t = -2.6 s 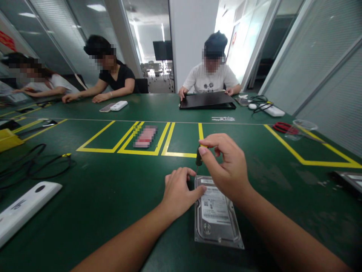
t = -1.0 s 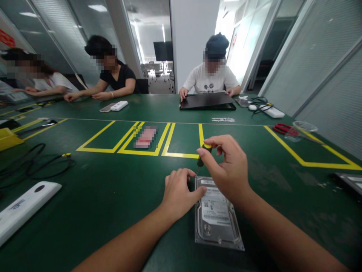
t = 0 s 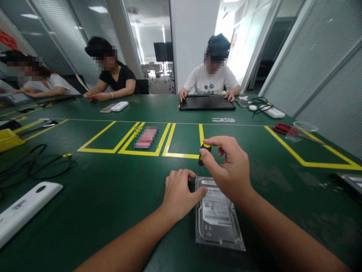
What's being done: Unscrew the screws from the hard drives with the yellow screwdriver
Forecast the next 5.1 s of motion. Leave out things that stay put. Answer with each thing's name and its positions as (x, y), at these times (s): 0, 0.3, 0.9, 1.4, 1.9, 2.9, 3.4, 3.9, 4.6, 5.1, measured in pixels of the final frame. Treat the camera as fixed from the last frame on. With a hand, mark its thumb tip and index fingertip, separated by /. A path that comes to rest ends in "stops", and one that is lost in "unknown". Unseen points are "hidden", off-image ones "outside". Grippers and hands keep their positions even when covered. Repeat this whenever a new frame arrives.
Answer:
right hand: (205, 150)/(204, 146) (200, 151)/(203, 145) (208, 148)/(202, 142) (208, 148)/(198, 140) (205, 148)/(201, 143) (202, 149)/(204, 146) (205, 148)/(203, 145) (200, 151)/(203, 147) (211, 147)/(203, 142) (208, 149)/(201, 143)

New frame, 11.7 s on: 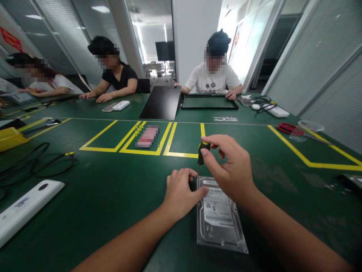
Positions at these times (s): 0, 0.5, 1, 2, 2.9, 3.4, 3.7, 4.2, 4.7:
yellow and black screwdriver: (202, 156) (203, 155) (203, 152) (208, 146) (246, 180) (241, 182) (243, 183) stops
left hand: (205, 189)/(197, 178) (204, 189)/(196, 178) (204, 188)/(196, 178) (204, 189)/(194, 176) (223, 264)/(249, 236) (226, 259)/(245, 230) (225, 258)/(244, 228) stops
right hand: (207, 150)/(202, 142) (206, 149)/(203, 136) (201, 154)/(203, 133) (205, 152)/(207, 145) (259, 195)/(238, 184) (252, 197)/(237, 190) (252, 197)/(236, 189) (255, 196)/(237, 187) (254, 194)/(238, 182)

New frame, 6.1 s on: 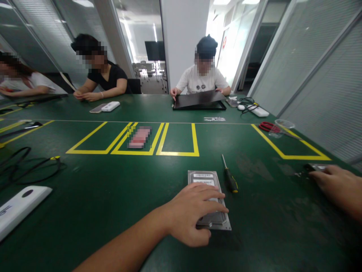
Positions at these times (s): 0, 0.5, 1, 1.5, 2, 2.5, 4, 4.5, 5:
small metal screw: hidden hidden hidden hidden (229, 166) (211, 183) (208, 190) hidden hidden
left hand: (209, 239)/(230, 212) (208, 237)/(229, 212) (210, 240)/(228, 212) (208, 236)/(228, 213) (211, 235)/(228, 210) (206, 190)/(210, 184) (205, 191)/(207, 192) (200, 181)/(201, 185) (201, 181)/(202, 183)

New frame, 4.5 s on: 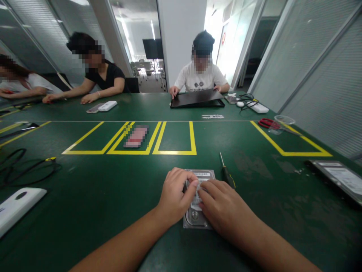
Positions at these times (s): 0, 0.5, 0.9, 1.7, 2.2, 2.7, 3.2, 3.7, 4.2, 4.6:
yellow and black screwdriver: (226, 175) (226, 175) (226, 175) (226, 175) (226, 175) (226, 175) (226, 175) (227, 171) (225, 170) (226, 162)
left hand: (195, 181)/(196, 184) (196, 180)/(198, 183) (199, 179)/(199, 182) (213, 165)/(211, 167) (213, 167)/(210, 170) (213, 166)/(210, 170) (205, 167)/(206, 171) (218, 201)/(220, 196) (230, 224)/(225, 199) (234, 234)/(225, 197)
right hand: (201, 202)/(197, 197) (191, 236)/(187, 190) (191, 231)/(185, 192) (189, 235)/(182, 195) (190, 234)/(182, 196) (192, 233)/(181, 196) (191, 237)/(182, 197) (226, 175)/(228, 177) (224, 174)/(228, 171) (230, 167)/(232, 162)

